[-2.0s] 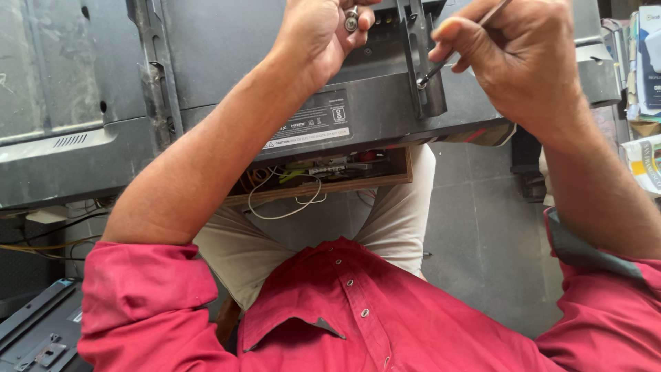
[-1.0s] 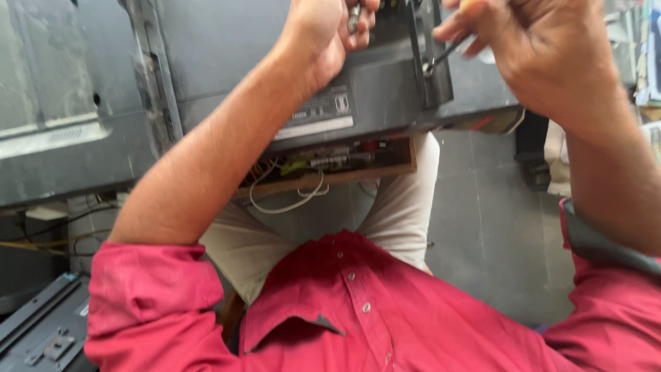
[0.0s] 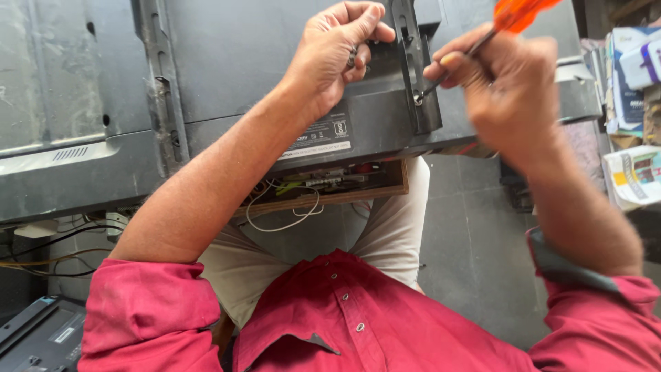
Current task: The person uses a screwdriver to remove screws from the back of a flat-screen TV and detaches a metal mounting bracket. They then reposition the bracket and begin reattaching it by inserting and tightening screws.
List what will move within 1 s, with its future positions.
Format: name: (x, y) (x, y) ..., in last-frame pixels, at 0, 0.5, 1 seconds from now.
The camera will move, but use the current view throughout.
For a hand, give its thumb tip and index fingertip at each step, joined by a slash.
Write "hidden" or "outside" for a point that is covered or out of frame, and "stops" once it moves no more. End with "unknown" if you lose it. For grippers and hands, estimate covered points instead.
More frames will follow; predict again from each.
orange-handled screwdriver: (487, 37) outside outside
handful of silver screws: (351, 57) (362, 45) (372, 34)
left hand: (373, 8)/(377, 19) outside/(393, 4) outside/(398, 4)
right hand: (447, 51)/(442, 59) outside outside

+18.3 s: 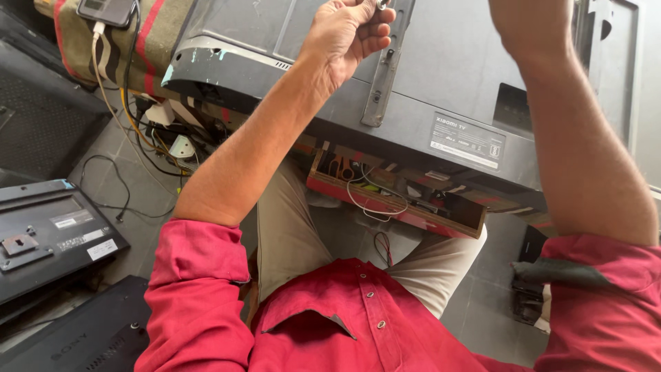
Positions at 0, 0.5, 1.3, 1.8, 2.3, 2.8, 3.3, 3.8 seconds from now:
orange-handled screwdriver: hidden hidden (441, 22) (434, 27) (420, 35) (420, 33) (424, 40) (420, 40)
handful of silver screws: (382, 4) (383, 26) (380, 88) (379, 94) (379, 95) hidden hidden hidden
left hand: outside/(384, 4) (373, 13)/(389, 23) (382, 117)/(358, 58) (387, 133)/(368, 90) (388, 132)/(371, 92) (400, 84)/(390, 72) (403, 84)/(395, 76) (406, 80)/(402, 72)

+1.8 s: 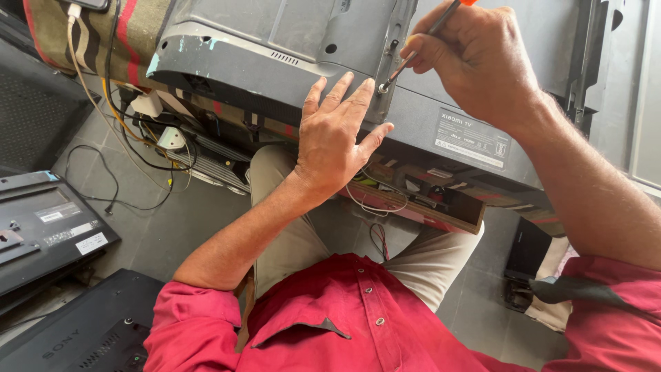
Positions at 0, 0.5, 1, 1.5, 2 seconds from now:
orange-handled screwdriver: (444, 18) (428, 26) (429, 24) (433, 32) (430, 32)
left hand: (389, 129)/(370, 84) (390, 128)/(373, 86) (404, 78)/(394, 65) (407, 78)/(400, 69) (411, 74)/(407, 64)
right hand: (420, 38)/(418, 45) (404, 47)/(411, 56) (398, 40)/(403, 49) (408, 39)/(408, 37) (416, 34)/(412, 39)

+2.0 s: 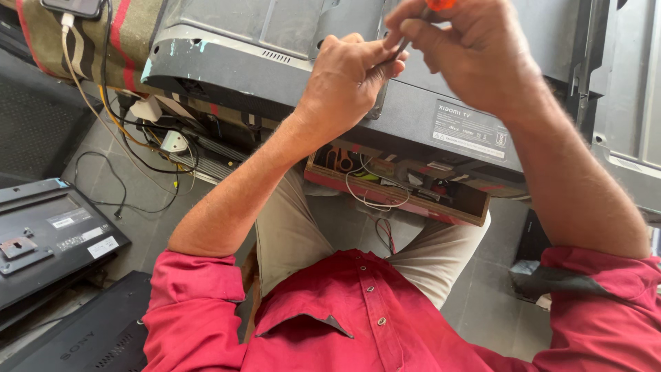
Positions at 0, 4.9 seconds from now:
left hand: (404, 65)/(400, 55) outside
right hand: (406, 24)/(402, 29) (476, 41)/(471, 33)

